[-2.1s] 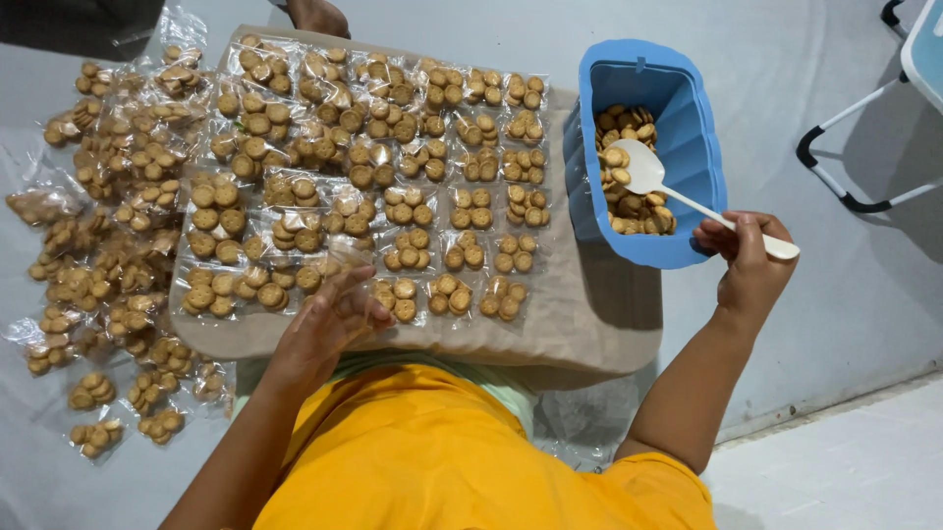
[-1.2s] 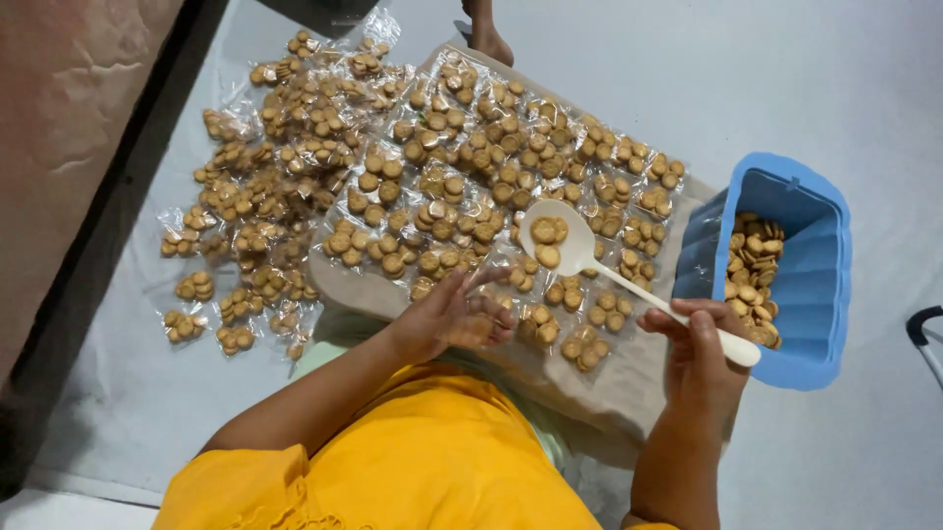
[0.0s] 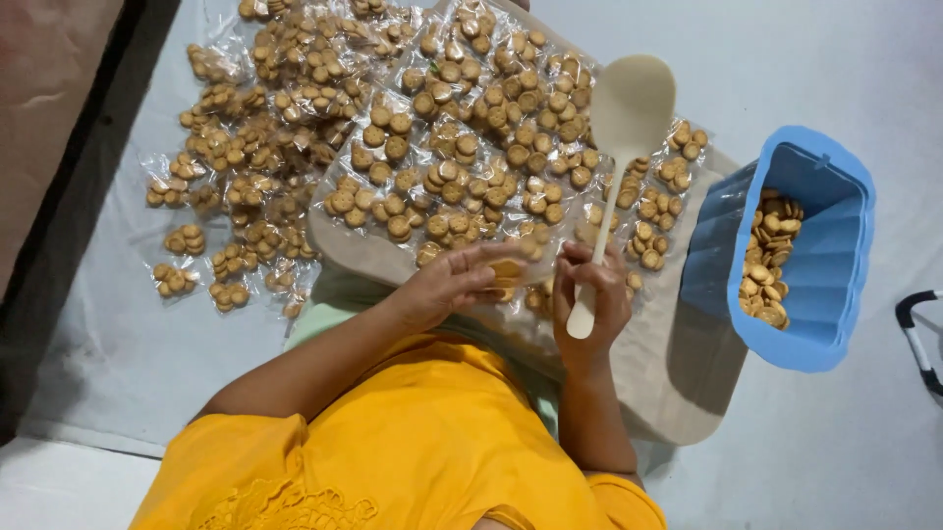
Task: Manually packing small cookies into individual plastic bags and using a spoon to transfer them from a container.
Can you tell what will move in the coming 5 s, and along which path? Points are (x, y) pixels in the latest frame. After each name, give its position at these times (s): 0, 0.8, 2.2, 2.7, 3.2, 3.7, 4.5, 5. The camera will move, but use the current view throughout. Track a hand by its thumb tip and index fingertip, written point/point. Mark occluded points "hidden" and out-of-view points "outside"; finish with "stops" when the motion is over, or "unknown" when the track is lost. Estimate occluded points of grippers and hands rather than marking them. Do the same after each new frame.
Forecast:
white plastic spoon: (617, 174) (770, 281) (665, 259) (579, 246) (792, 275) (766, 303) stops
small clear plastic cookie bag: (519, 265) (451, 195) (475, 226) (485, 231) (451, 181) (420, 155) (522, 283) (515, 274)
left hand: (489, 265)/(519, 248) (435, 220)/(443, 192) (447, 245)/(459, 219) (461, 252)/(468, 213) (430, 218)/(433, 180) (398, 195)/(402, 160) (516, 290)/(521, 261) (521, 285)/(524, 257)
right hand: (557, 259)/(568, 274) (809, 313)/(778, 302) (755, 353)/(708, 325) (622, 340)/(592, 315) (802, 365)/(777, 336) (799, 340)/(885, 354) (514, 298)/(523, 291) (534, 270)/(534, 264)

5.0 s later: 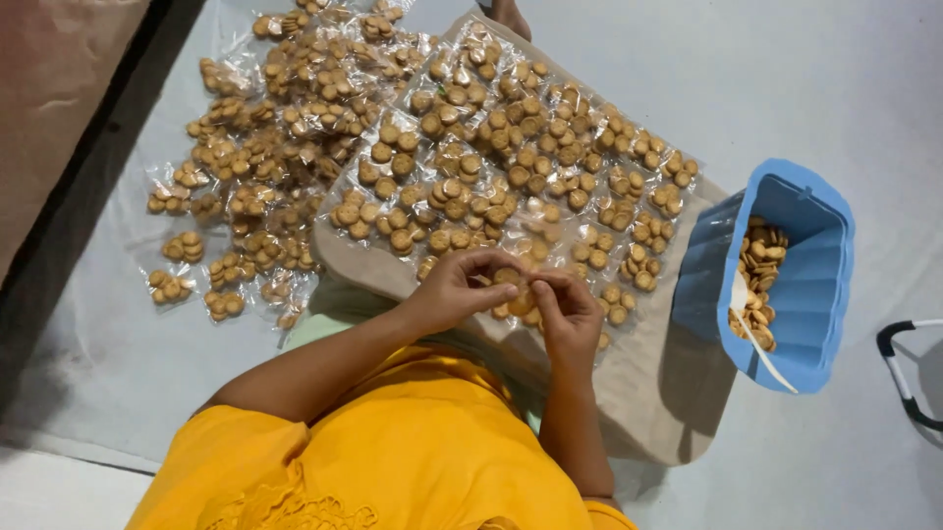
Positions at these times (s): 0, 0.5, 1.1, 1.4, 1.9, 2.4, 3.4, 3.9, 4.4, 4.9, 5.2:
small clear plastic cookie bag: (516, 287) (513, 298) (520, 294) (505, 259) (517, 277) (518, 140) hidden hidden hidden hidden hidden
small clear plastic cookie bag: hidden hidden hidden hidden hidden hidden hidden (674, 450) (856, 524) (495, 320) (508, 284)
left hand: (522, 298)/(525, 272) (508, 292)/(513, 279) (501, 288)/(517, 258) (494, 271)/(496, 237) (499, 299)/(503, 243) (503, 158)/(499, 113) unknown
right hand: (534, 285)/(534, 279) (524, 296)/(526, 288) (540, 294)/(527, 293) (554, 297)/(550, 271) (524, 285)/(535, 260) (557, 296)/(577, 263) (821, 450)/(816, 445) (671, 447)/(677, 456) (841, 496)/(847, 499) (515, 321)/(503, 321) (531, 311)/(528, 277)

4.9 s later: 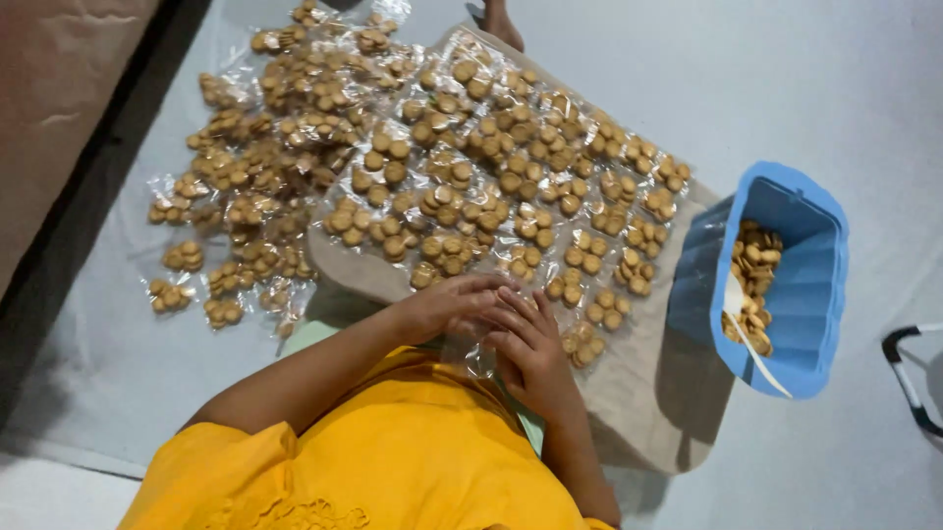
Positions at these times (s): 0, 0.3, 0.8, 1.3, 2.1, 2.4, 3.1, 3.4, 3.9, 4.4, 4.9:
small clear plastic cookie bag: (479, 339) (492, 303) (480, 307) (475, 302) (500, 350) (476, 293) (477, 278) (497, 289) (519, 292) (516, 294) (497, 322)
left hand: (486, 292)/(510, 278) (473, 292)/(492, 276) (475, 276)/(490, 259) (478, 284)/(464, 276) (476, 354)/(499, 327) (455, 288)/(468, 252) (454, 284)/(467, 251) (481, 301)/(493, 260) (457, 278)/(472, 273) (454, 280)/(464, 276) (490, 352)/(512, 288)
right hand: (498, 340)/(485, 340) (516, 330)/(511, 296) (511, 308)/(516, 303) (500, 321)/(517, 292) (524, 355)/(514, 347) (572, 324)/(564, 317) (481, 292)/(487, 268) (507, 298)/(509, 294) (519, 321)/(518, 302) (540, 318)/(534, 298) (512, 351)/(497, 329)

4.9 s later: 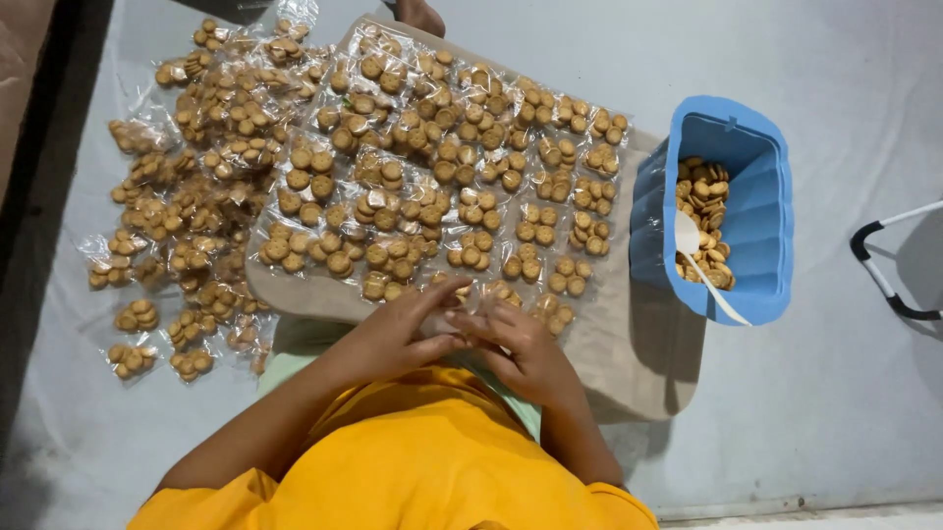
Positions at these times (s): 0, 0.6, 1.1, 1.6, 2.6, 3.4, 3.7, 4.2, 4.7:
white plastic spoon: (704, 277) (704, 277) (704, 277) (744, 280) (778, 238) (747, 259) (756, 265) (764, 283) (575, 260)
small clear plastic cookie bag: (454, 317) (466, 315) (407, 263) (408, 262) (414, 254) (415, 253) (416, 259) (431, 277) (451, 293)
left hand: (453, 347)/(466, 280) (462, 331)/(472, 272) (373, 256)/(432, 248) (376, 254)/(433, 248) (385, 251)/(436, 246) (385, 251)/(436, 246) (386, 254)/(437, 248) (412, 258)/(458, 251) (432, 264)/(478, 262)
right hand: (474, 343)/(454, 324) (483, 336)/(466, 317) (720, 311)/(770, 297) (766, 292)/(775, 289) (818, 265)/(796, 256) (815, 287)/(796, 278) (830, 305)/(815, 297) (880, 359)/(845, 337) (700, 302)/(664, 302)

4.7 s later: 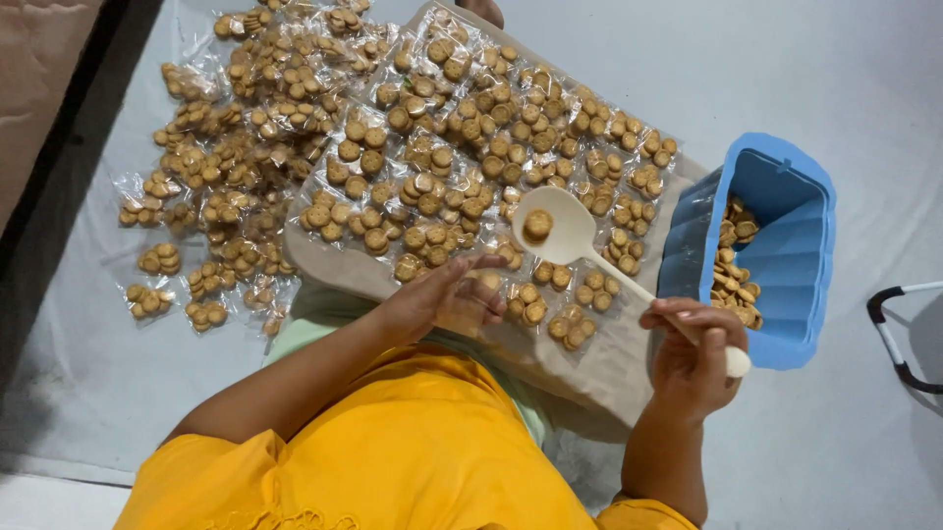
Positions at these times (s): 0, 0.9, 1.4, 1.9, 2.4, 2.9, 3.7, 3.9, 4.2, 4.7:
white plastic spoon: (613, 272) (631, 198) (723, 215) (812, 276) (773, 273) (789, 288) (773, 334) (704, 306) (632, 286) (680, 300)
small clear plastic cookie bag: (474, 287) (530, 279) (510, 254) (461, 224) (473, 228) (474, 230) (491, 249) (499, 253) (501, 254) (476, 210)
left hand: (462, 255)/(504, 260) (490, 262)/(529, 258) (486, 272)/(491, 245) (438, 247)/(450, 226) (437, 230)/(462, 225) (443, 240)/(460, 225) (461, 259)/(480, 235) (466, 266)/(485, 239) (469, 259)/(486, 237) (458, 252)/(472, 221)
right hand: (726, 332)/(688, 327) (574, 275)/(568, 266) (661, 295)/(655, 268) (865, 314)/(844, 296) (844, 306)/(831, 284) (884, 340)/(864, 312) (903, 416)/(875, 368) (839, 367)/(809, 328) (737, 355)/(700, 321) (768, 418)/(762, 365)

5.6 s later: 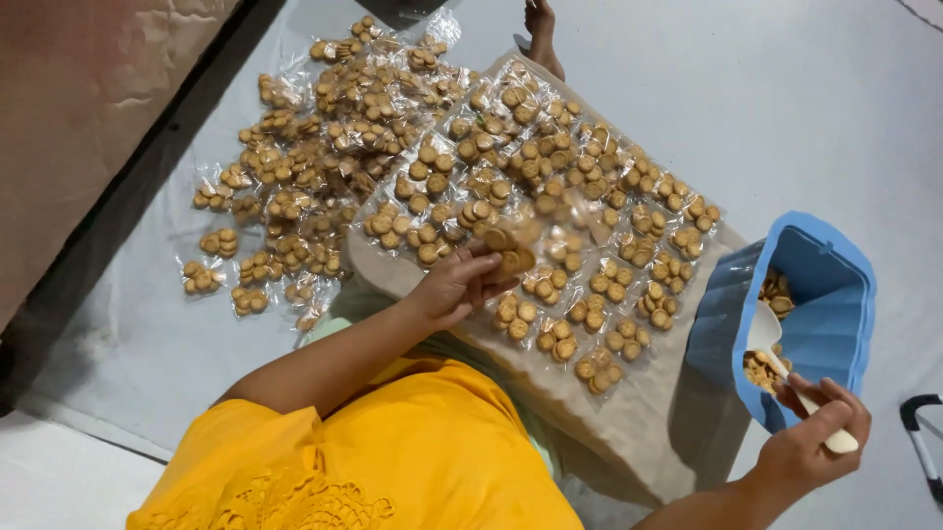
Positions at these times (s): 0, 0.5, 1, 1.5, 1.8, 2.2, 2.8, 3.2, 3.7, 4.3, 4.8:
white plastic spoon: (784, 371) (790, 384) (788, 376) (798, 388) (813, 404) (733, 371) (639, 322) (788, 366) (810, 352) (800, 338) (786, 342)
small clear plastic cookie bag: (528, 243) (526, 243) (533, 260) (519, 267) (517, 270) (522, 283) (527, 288) (512, 240) (501, 243) (497, 246) (491, 247)
left hand: (497, 261)/(512, 241) (495, 265)/(510, 243) (500, 275)/(518, 261) (491, 277)/(510, 263) (492, 280)/(512, 266) (496, 291)/(513, 280) (505, 291)/(510, 281) (490, 269)/(478, 260) (482, 259)/(483, 255) (478, 264)/(487, 260) (474, 267)/(486, 255)
right hand: (852, 408)/(832, 383) (878, 437)/(854, 405) (848, 417)/(831, 393) (893, 455)/(875, 426) (903, 480)/(883, 450) (853, 455)/(822, 413) (730, 420)/(692, 379) (864, 472)/(836, 433) (847, 388)/(824, 369) (848, 373)/(822, 355) (845, 374)/(817, 358)

